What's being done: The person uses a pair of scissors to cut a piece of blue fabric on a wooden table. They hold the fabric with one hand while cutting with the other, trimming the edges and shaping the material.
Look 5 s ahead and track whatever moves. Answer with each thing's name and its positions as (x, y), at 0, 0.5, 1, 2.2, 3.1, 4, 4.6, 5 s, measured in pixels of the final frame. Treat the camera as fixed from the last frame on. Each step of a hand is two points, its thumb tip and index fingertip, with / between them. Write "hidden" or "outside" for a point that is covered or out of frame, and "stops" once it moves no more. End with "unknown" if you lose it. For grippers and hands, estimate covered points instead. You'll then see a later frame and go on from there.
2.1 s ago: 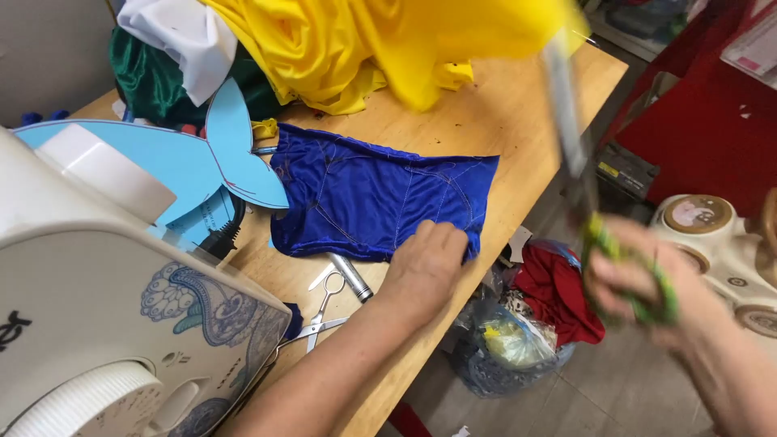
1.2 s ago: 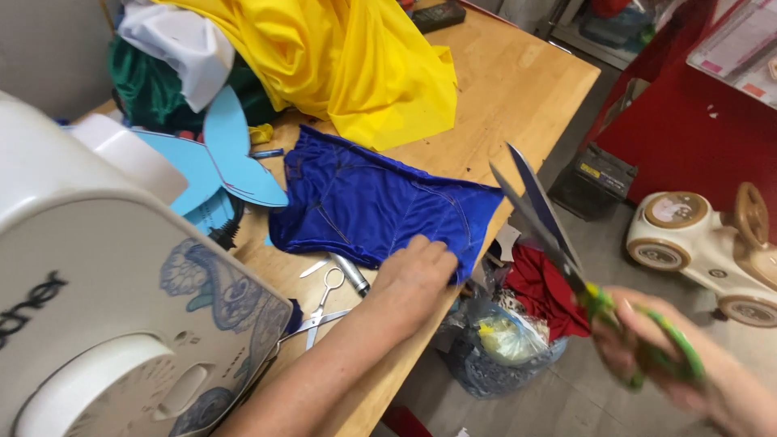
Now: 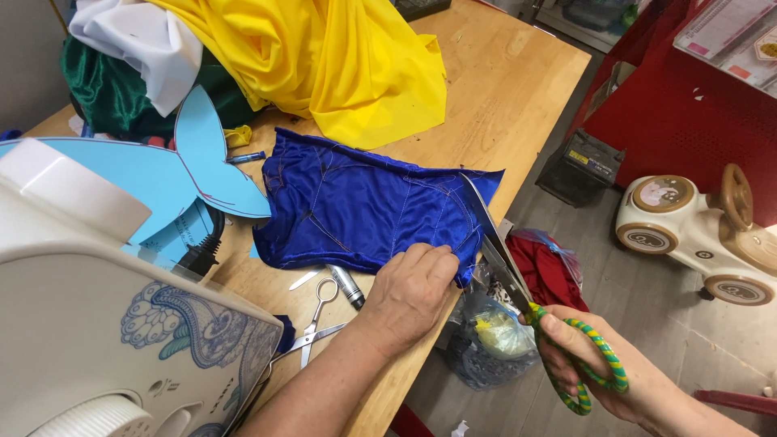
large scissors with green and yellow handles: (529, 308) (542, 314) (546, 283) (564, 265) (545, 262) (550, 264) (532, 248) (527, 258)
blue satin fabric piece: (373, 206) (375, 209) (381, 213) (396, 234) (389, 231) (376, 223) (375, 220) (372, 216)
left hand: (434, 270)/(450, 268) (444, 282)/(447, 277) (444, 288)/(444, 286) (405, 205)/(412, 193) (431, 233)/(410, 218) (447, 253)/(437, 224) (418, 247)/(431, 244) (410, 255)/(422, 257)
right hand: (541, 317)/(559, 353) (549, 326)/(571, 360) (549, 300)/(547, 314) (572, 283)/(583, 294) (550, 276)/(570, 291) (554, 282)/(549, 286) (533, 266)/(565, 275) (530, 264)/(540, 294)

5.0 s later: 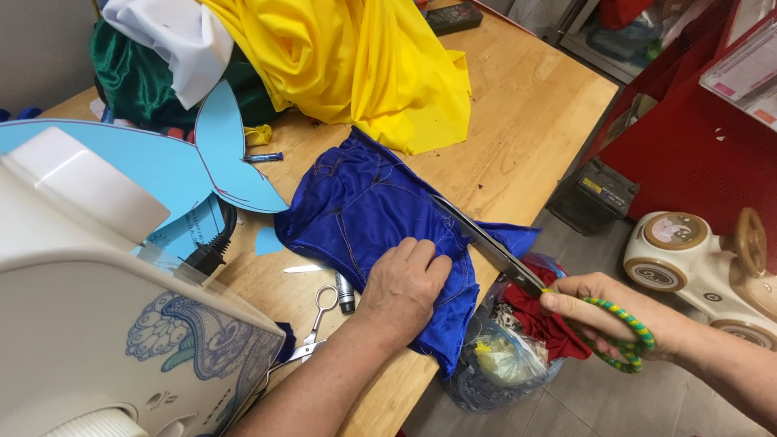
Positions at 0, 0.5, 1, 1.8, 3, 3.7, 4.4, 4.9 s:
large scissors with green and yellow handles: (540, 289) (576, 287) (543, 265) (547, 257) (542, 253) (554, 268) (554, 271) (561, 314)
blue satin fabric piece: (385, 231) (386, 232) (386, 233) (389, 234) (393, 243) (415, 262) (417, 262) (425, 286)
left hand: (419, 274)/(432, 278) (426, 271)/(435, 273) (428, 283)/(434, 280) (429, 288)/(432, 284) (427, 295)/(426, 294) (420, 266)/(394, 216) (420, 269)/(395, 219) (403, 271)/(416, 267)
right hand: (543, 296)/(551, 328) (597, 283)/(623, 316) (551, 270)/(578, 293) (558, 257)/(587, 282) (548, 260)/(574, 278) (562, 282)/(576, 299) (562, 289)/(580, 299) (584, 313)/(591, 353)

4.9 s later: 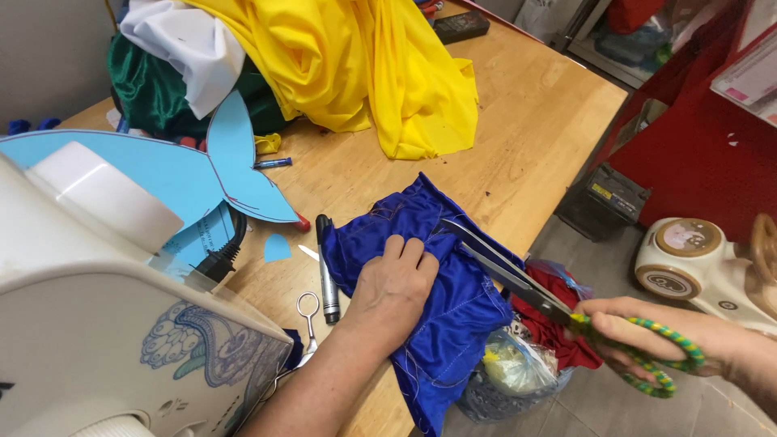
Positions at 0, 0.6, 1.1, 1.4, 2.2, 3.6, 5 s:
large scissors with green and yellow handles: (568, 318) (550, 316) (533, 329) (534, 383) outside outside outside
blue satin fabric piece: (431, 289) (435, 293) (435, 289) (450, 321) outside outside outside
left hand: (410, 274)/(423, 271) (436, 252)/(413, 259) (428, 194)/(416, 198) (454, 251)/(438, 233) outside outside outside/(379, 436)
right hand: (591, 317)/(599, 358) (582, 314)/(567, 347) (569, 351)/(520, 351) outside/(499, 387) outside outside outside

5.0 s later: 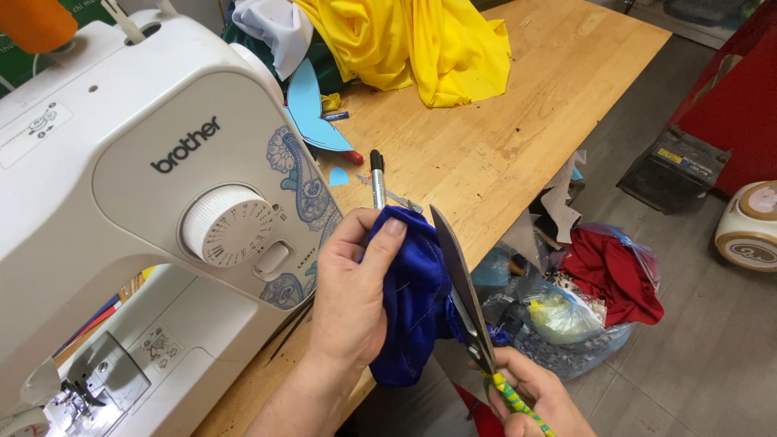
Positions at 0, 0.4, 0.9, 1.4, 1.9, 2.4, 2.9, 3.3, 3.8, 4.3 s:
large scissors with green and yellow handles: (490, 368) (498, 360) (493, 355) (499, 354) (509, 355) (523, 354) (533, 350) (527, 350) (528, 349) (563, 289)
left hand: (400, 222)/(402, 227) (405, 211)/(408, 223) (407, 209)/(409, 223) (412, 207)/(410, 219) (415, 208)/(418, 219) (415, 208)/(418, 229) (414, 204)/(417, 232) (427, 230)/(428, 239) (439, 238)/(439, 252) (465, 249)/(461, 252)
right hand: (515, 401)/(465, 363) (517, 398)/(474, 360) (513, 400)/(469, 362) (504, 390)/(478, 356) (517, 395)/(491, 357) (535, 392)/(502, 356) (537, 387)/(513, 347) (538, 381)/(510, 354) (541, 389)/(512, 355) (558, 369)/(522, 298)

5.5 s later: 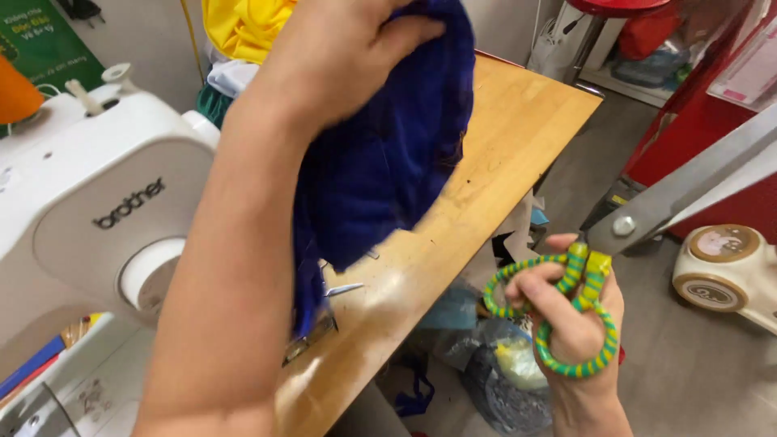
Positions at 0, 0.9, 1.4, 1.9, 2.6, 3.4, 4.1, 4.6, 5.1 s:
large scissors with green and yellow handles: (601, 240) (567, 312) (581, 354) (567, 348) (545, 341) (552, 338) (539, 325) (536, 315) (532, 315)
blue satin fabric piece: (382, 152) (374, 212) (394, 219) (392, 215) (389, 219) (384, 224) stops
left hand: (432, 27)/(428, 12) (429, 202)/(437, 204) (451, 249)/(453, 248) (463, 236)/(460, 234) (448, 246)/(456, 248) (457, 253)/(444, 214) (448, 243)/(442, 243) (446, 242)/(441, 244) (437, 242)/(438, 248)
right hand: (529, 276)/(547, 244) (561, 340)/(542, 328) (589, 373)/(558, 366) unknown

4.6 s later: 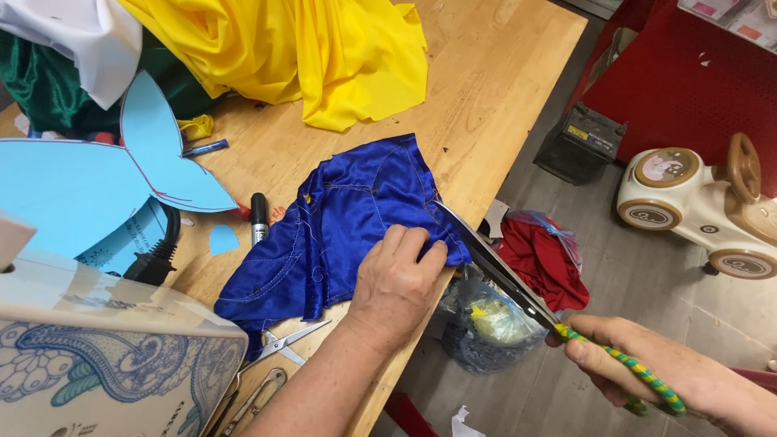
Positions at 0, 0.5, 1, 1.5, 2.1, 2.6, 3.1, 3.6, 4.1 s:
large scissors with green and yellow handles: (554, 325) (551, 329) (553, 330) (493, 304) (467, 314) (465, 315) (482, 332) (478, 337) (483, 350)
blue satin fabric piece: (346, 225) (345, 226) (346, 229) (348, 228) (356, 228) (353, 230) (356, 237) (364, 248) (373, 251)
left hand: (439, 251)/(434, 254) (427, 251)/(431, 261) (422, 252)/(426, 263) (431, 258)/(433, 248) (430, 262)/(421, 208) (430, 265)/(407, 190) (436, 265)/(396, 198) (406, 160)/(372, 143) (401, 164)/(394, 166)
right hand: (565, 344)/(556, 364) (549, 345)/(574, 380) (571, 327)/(544, 368) (510, 302)/(481, 341) (502, 300)/(444, 340) (492, 307)/(440, 346) (509, 318)/(455, 365) (502, 330)/(455, 369) (510, 356)/(462, 369)

